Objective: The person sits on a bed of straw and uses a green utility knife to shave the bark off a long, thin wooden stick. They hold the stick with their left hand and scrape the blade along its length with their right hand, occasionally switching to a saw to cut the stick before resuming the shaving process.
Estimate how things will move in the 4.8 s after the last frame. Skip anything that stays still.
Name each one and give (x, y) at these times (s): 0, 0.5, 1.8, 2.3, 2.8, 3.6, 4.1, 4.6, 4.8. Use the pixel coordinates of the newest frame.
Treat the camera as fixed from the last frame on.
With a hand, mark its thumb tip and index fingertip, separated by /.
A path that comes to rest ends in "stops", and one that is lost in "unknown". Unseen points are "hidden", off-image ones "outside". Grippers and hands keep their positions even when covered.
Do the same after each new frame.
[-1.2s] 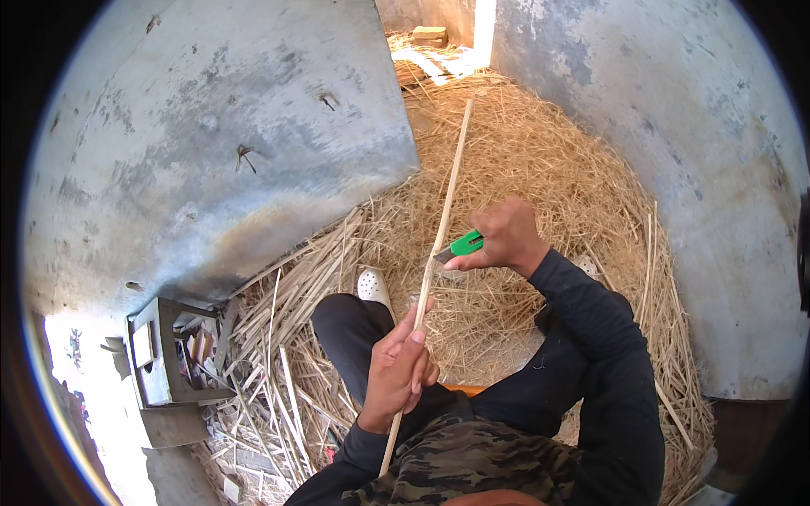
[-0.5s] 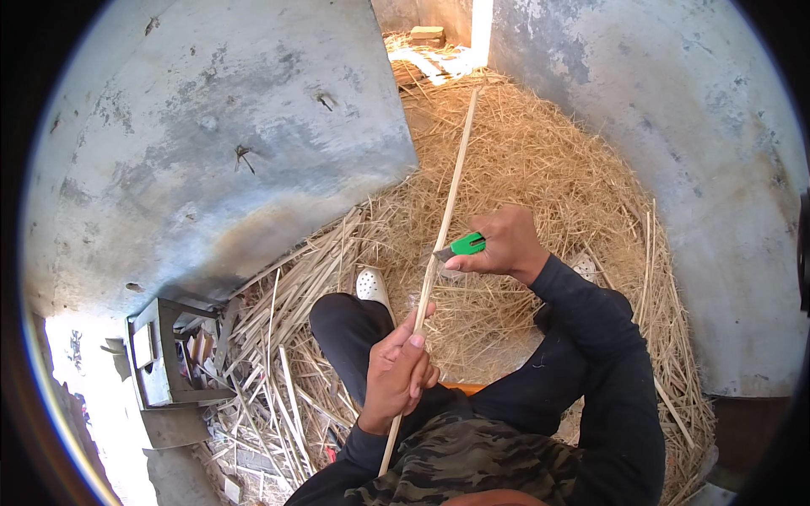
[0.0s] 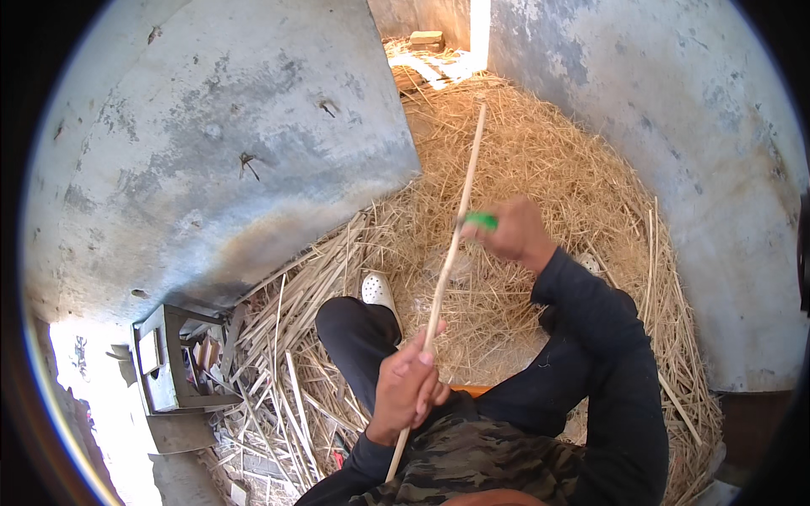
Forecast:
long thin wooden stick: (439, 290) (467, 305) (448, 299) (465, 312) (445, 295) (431, 299) (439, 302) (459, 306) (428, 301)
green utility knife: (483, 221) (530, 173) (491, 218) (488, 222) (485, 227) (463, 272) (486, 203) (500, 212) (506, 215)
left hand: (429, 352)/(444, 326) (440, 376)/(457, 350) (441, 359)/(449, 327) (436, 384)/(447, 357) (436, 360)/(430, 324) (428, 363)/(425, 329) (428, 369)/(431, 336) (433, 380)/(436, 349) (422, 357)/(418, 325)
right hand: (464, 233)/(497, 229) (506, 175)/(512, 179) (465, 234)/(478, 224) (549, 126)/(568, 161) (455, 258)/(487, 243) (443, 281)/(463, 260) (451, 234)/(489, 233) (553, 119)/(572, 157) (485, 218)/(522, 227)

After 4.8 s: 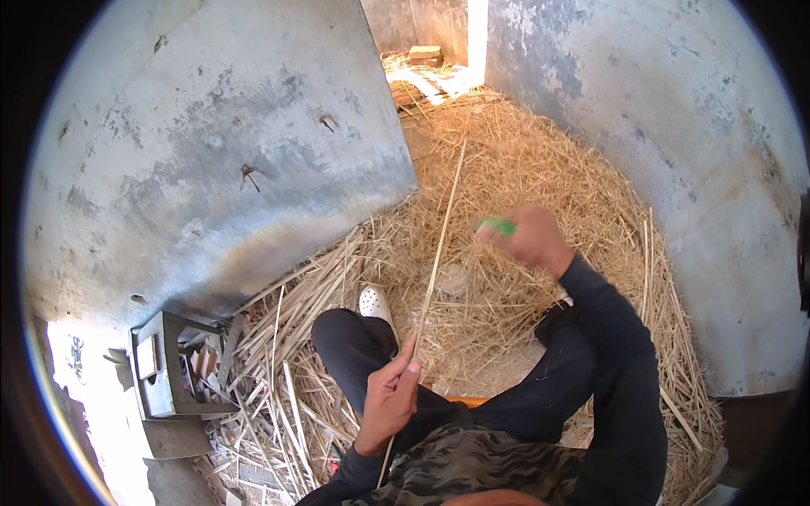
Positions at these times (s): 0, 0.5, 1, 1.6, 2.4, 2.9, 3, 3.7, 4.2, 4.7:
long thin wooden stick: (424, 311) (433, 301) (423, 306) (432, 310) (431, 307) (435, 299) (432, 301) (429, 302) (432, 303) (460, 327)
green utility knife: (501, 228) (481, 225) (459, 258) (473, 249) (495, 239) (479, 229) (463, 274) (469, 274) (463, 274) (533, 163)
left hand: (418, 365)/(414, 335) (422, 372)/(419, 336) (411, 383)/(412, 344) (420, 387)/(418, 350) (421, 364)/(423, 337) (426, 371)/(423, 338) (425, 370)/(421, 337) (419, 360)/(431, 333) (428, 375)/(425, 341) (438, 403)/(440, 370)
right hand: (481, 230)/(517, 239) (451, 255)/(482, 247) (442, 270)/(476, 261) (452, 265)/(484, 255) (477, 244)/(509, 240) (454, 257)/(491, 250) (445, 280)/(485, 268) (450, 284)/(479, 267) (444, 279)/(476, 266) (514, 160)/(532, 187)

